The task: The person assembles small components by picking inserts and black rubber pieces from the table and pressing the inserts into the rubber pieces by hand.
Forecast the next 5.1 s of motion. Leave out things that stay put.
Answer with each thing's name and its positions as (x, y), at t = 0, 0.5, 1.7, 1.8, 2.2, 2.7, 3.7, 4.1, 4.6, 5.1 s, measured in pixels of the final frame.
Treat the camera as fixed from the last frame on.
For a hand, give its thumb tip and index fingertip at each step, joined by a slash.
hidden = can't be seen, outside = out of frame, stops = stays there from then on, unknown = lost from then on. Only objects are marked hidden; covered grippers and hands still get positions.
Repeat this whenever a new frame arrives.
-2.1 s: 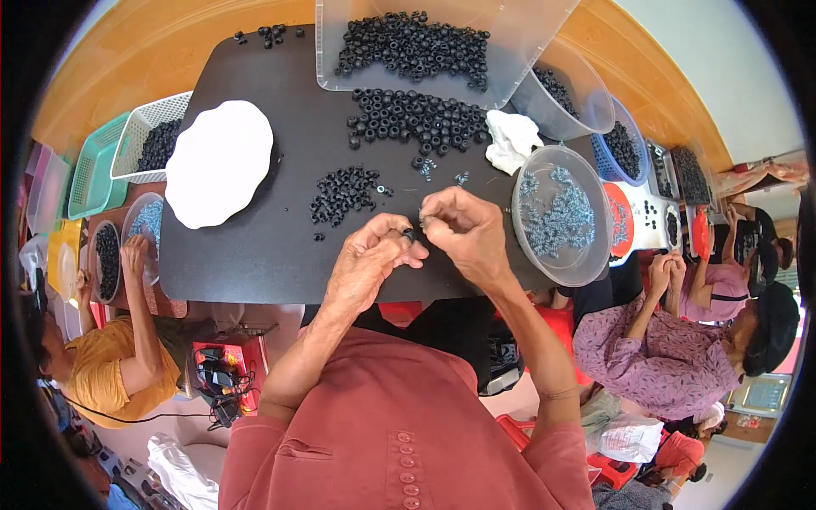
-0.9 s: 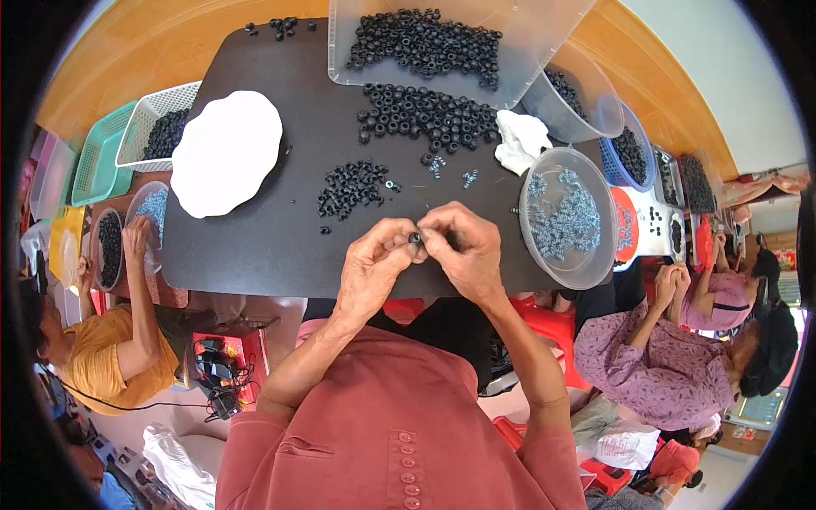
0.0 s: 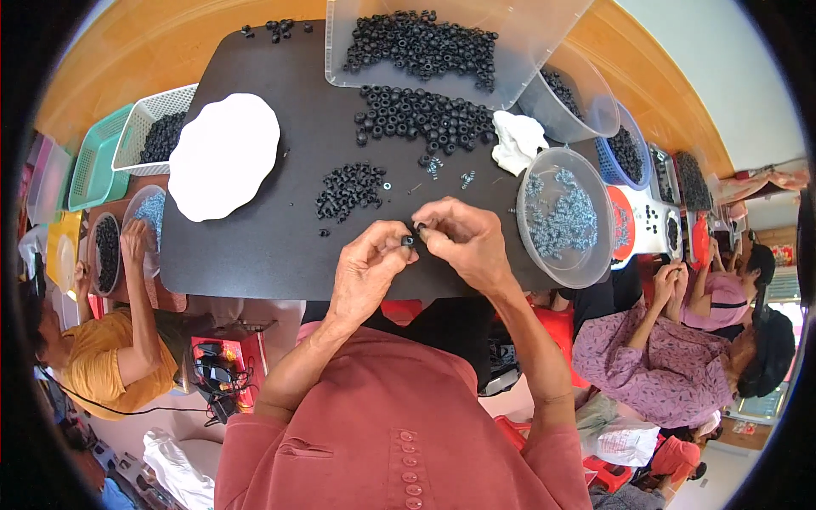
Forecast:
black rubber piece: (407, 240) (416, 238) (429, 243) (430, 242) (429, 242) (427, 247) (437, 237) (436, 240) (440, 235) (588, 100)
left hand: (406, 251)/(410, 241) (413, 246)/(414, 240) (416, 247)/(428, 237) (416, 246)/(429, 236) (418, 242)/(432, 238) (419, 254)/(426, 245) (428, 242)/(437, 234) (427, 241)/(439, 236) (427, 235)/(442, 231) (406, 249)/(415, 245)
right hand: (425, 233)/(420, 222) (426, 243)/(423, 228) (430, 255)/(434, 233) (429, 257)/(434, 232) (423, 254)/(434, 231) (434, 251)/(435, 238) (437, 253)/(445, 226) (434, 247)/(440, 226) (433, 245)/(443, 221) (581, 106)/(590, 93)

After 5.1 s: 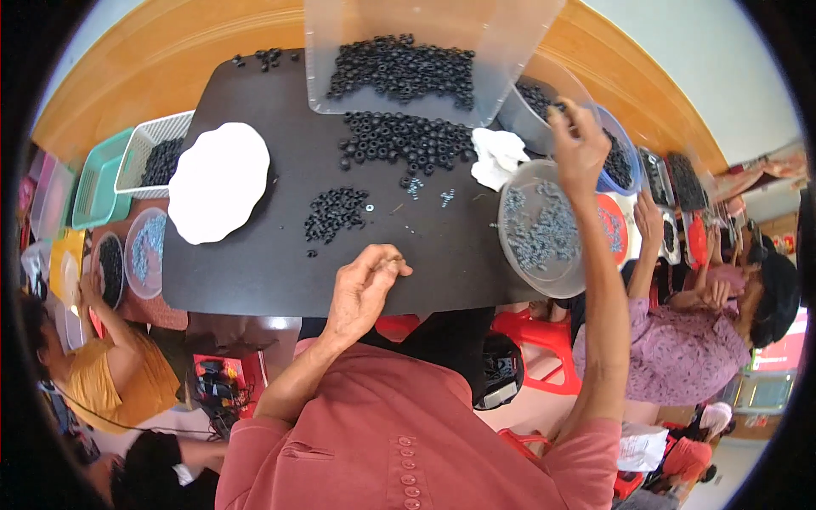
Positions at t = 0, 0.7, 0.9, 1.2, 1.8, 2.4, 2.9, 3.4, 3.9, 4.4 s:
black rubber piece: (404, 182) (402, 186) (400, 209) (404, 247) (398, 253) (402, 253) (395, 250) (392, 251) (386, 252) (383, 248)
small black insert: hidden hidden hidden hidden hidden hidden hidden hidden (369, 194) (398, 234)
left hand: (389, 266)/(397, 262) (396, 270)/(402, 263) (389, 261)/(395, 251) (395, 252)/(398, 245) (395, 260)/(399, 251) (399, 262)/(404, 248) (395, 255)/(398, 248) (393, 259)/(398, 249) (383, 260)/(389, 248) (382, 255)/(386, 246)
right hand: (552, 115)/(561, 101) (408, 195)/(400, 181) (406, 220)/(398, 200) (408, 258)/(407, 241) (428, 230)/(428, 225) (444, 175)/(444, 170) (407, 250)/(401, 241) (403, 252)/(401, 247) (372, 198)/(361, 184) (402, 233)/(395, 225)

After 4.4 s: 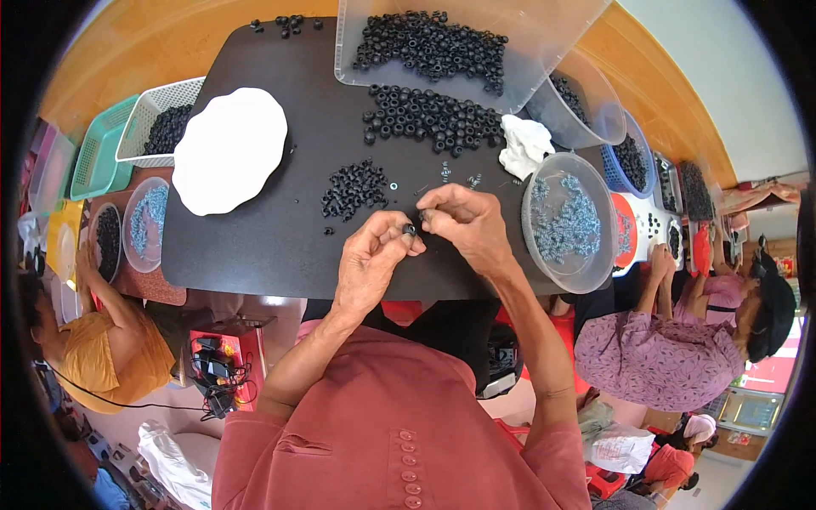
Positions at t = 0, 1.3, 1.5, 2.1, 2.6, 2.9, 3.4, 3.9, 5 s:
black rubber piece: (408, 229) (416, 233) (417, 231) (418, 231) (416, 230) (423, 231) (419, 228) (496, 191) hidden
left hand: (406, 237)/(411, 227) (409, 237)/(419, 228) (409, 235)/(420, 225) (415, 236)/(421, 228) (409, 233)/(417, 225) (414, 233)/(425, 222) (409, 229)/(422, 221) (402, 238)/(413, 235) (424, 253)/(430, 246)
right hand: (428, 214)/(421, 206) (426, 239)/(418, 220) (426, 243)/(420, 218) (427, 238)/(426, 220) (424, 245)/(428, 221) (425, 244)/(428, 218) (416, 235)/(424, 208) (485, 201)/(499, 182) (509, 186)/(505, 181)

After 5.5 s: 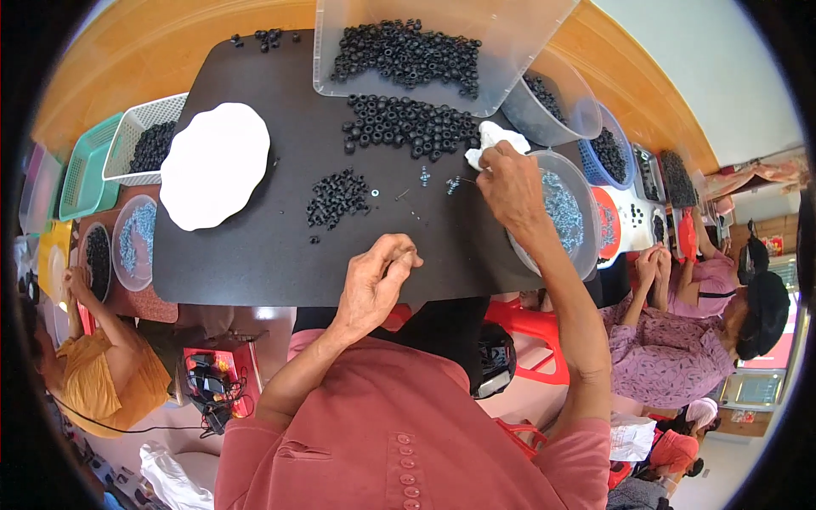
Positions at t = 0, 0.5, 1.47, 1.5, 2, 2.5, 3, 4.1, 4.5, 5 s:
black rubber piece: hidden hidden hidden hidden hidden hidden hidden (393, 221) (393, 234) (384, 244)
left hand: (407, 257)/(410, 252) (404, 259)/(410, 252) (390, 256)/(398, 252) (389, 255)/(398, 251) (390, 257)/(396, 253) (388, 260)/(397, 253) (387, 259)/(396, 253) (380, 230)/(384, 221) (392, 243)/(392, 230) (382, 249)/(388, 242)
right hand: (489, 173)/(487, 165) (506, 149)/(505, 150) (386, 191)/(383, 178) (380, 193)/(377, 180) (411, 214)/(409, 205) (427, 178)/(417, 167) (441, 168)/(436, 156) (407, 227)/(399, 209) (407, 238)/(403, 227) (422, 212)/(418, 202)

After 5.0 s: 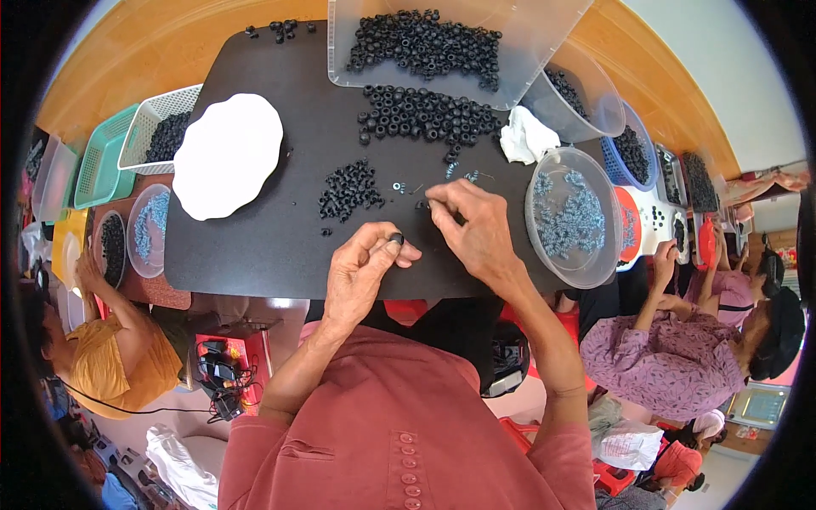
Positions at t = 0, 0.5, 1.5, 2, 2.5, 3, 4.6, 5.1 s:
black rubber piece: (396, 238) (393, 231) (390, 227) (393, 230) (402, 237) (398, 231) (411, 231) (417, 235)
left hand: (393, 244)/(401, 236) (388, 236)/(396, 226) (385, 231)/(392, 222) (384, 229)/(397, 225) (396, 239)/(405, 238) (392, 239)/(399, 223) (406, 239)/(412, 230) (405, 232)/(420, 228)
right hand: (436, 207)/(432, 196) (417, 182)/(416, 176) (405, 232)/(410, 221) (407, 233)/(406, 227) (441, 200)/(443, 199) (422, 207)/(421, 197) (420, 241)/(419, 219) (415, 248)/(420, 221)

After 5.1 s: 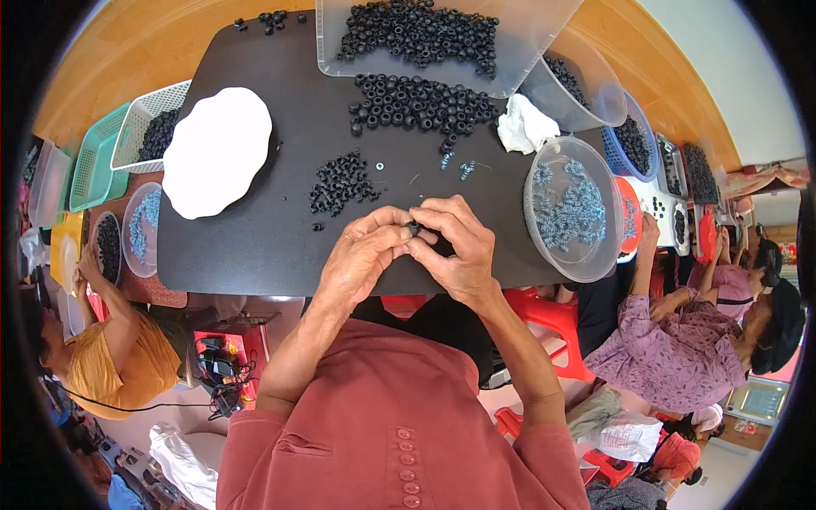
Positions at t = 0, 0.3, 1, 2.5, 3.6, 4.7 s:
left hand: (400, 224)/(415, 221) (402, 231)/(414, 227) (407, 234)/(419, 231) (413, 233)/(425, 237) (415, 236)/(427, 239) (418, 241)/(428, 240)
right hand: (411, 241)/(415, 214) (418, 241)/(417, 216) (420, 247)/(417, 220) (554, 84)/(561, 73) (468, 173)/(468, 162) (444, 154)/(438, 136)

